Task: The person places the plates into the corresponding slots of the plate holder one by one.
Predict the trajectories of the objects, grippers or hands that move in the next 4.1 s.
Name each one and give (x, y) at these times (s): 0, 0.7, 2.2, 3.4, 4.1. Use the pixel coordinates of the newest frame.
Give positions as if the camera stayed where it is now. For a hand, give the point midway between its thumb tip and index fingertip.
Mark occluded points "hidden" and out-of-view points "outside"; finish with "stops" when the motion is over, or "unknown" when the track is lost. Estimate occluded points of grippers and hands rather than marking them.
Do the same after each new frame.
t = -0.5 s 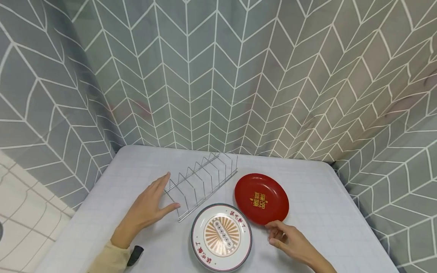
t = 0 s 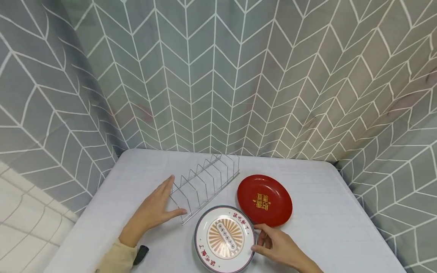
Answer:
white plate with orange sunburst: (225, 238) (228, 237) (230, 185) (197, 177) (187, 186)
right hand: (250, 242) (249, 233) (252, 181) (213, 169) (196, 183)

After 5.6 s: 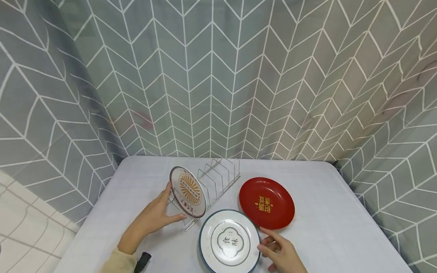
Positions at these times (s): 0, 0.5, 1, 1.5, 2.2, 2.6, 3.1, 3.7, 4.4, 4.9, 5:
white plate with black flower emblem: (229, 241) (230, 241) (238, 243) (253, 227) (239, 180) (220, 170) (208, 174) (204, 176) (201, 179) stops
right hand: (258, 240) (251, 240) (259, 237) (275, 220) (260, 172) (237, 159) (221, 162) (217, 162) (208, 169) (204, 178) (204, 178)

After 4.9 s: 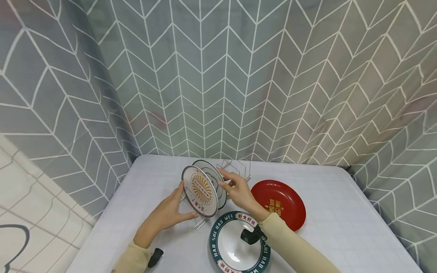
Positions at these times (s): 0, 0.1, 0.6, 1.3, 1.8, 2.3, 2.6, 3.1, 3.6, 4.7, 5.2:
white plate with wide teal lettered rim: (239, 244) (239, 244) (239, 244) (239, 244) (244, 237) (243, 239) (249, 240) (261, 227) (264, 204) (231, 169) (223, 173)
right hand: (216, 178) (216, 178) (221, 180) (267, 231) (263, 239) (260, 241) (269, 238) (280, 221) (285, 199) (246, 159) (229, 166)

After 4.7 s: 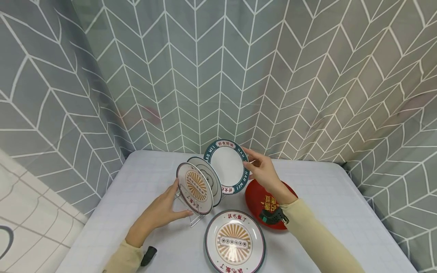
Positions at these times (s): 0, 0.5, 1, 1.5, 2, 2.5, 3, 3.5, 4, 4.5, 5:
white plate with wide teal lettered rim: (227, 167) (219, 170) stops
white plate with orange sunburst: (234, 242) (234, 242) (234, 242) (234, 242) (234, 242) (234, 242) (235, 242) (238, 244) (244, 246) (259, 226) (262, 175)
right hand: (242, 156) (224, 163) (220, 168) (236, 172) (265, 213) (267, 240) (257, 240) (260, 241) (267, 239) (283, 220) (285, 174)

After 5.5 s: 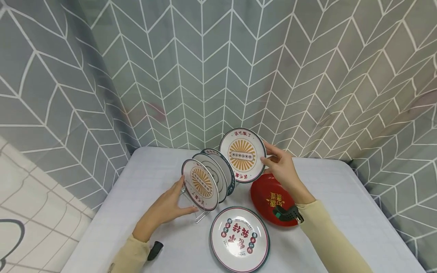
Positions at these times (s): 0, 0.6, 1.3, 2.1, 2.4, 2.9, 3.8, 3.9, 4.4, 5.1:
white plate with orange sunburst: (242, 155) (232, 163) stops
white plate with red characters and colored dots: (239, 239) (239, 239) (239, 239) (239, 239) (239, 239) (239, 239) (240, 239) (239, 239) (242, 238) (278, 160)
right hand: (261, 151) (244, 158) (238, 161) (236, 163) (252, 182) (276, 233) (260, 237) (261, 238) (264, 224) (303, 157)

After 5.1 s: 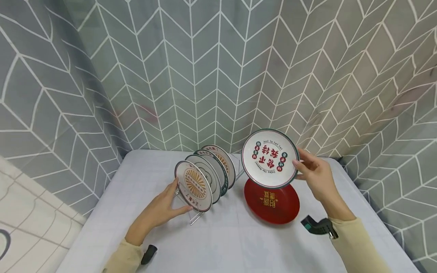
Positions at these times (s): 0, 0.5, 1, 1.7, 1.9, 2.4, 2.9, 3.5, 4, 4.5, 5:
white plate with red characters and colored dots: (270, 159) (240, 154) (234, 160) stops
red plate with gold characters: (272, 200) (272, 200) (272, 200) (272, 200) (272, 200) (272, 200) (271, 198) (274, 199) (278, 181) (266, 146) (245, 144)
right hand: (293, 155) (254, 144) (240, 151) (233, 153) (235, 151) (285, 176) (296, 207) (299, 199) (306, 179) (288, 140) (262, 135)

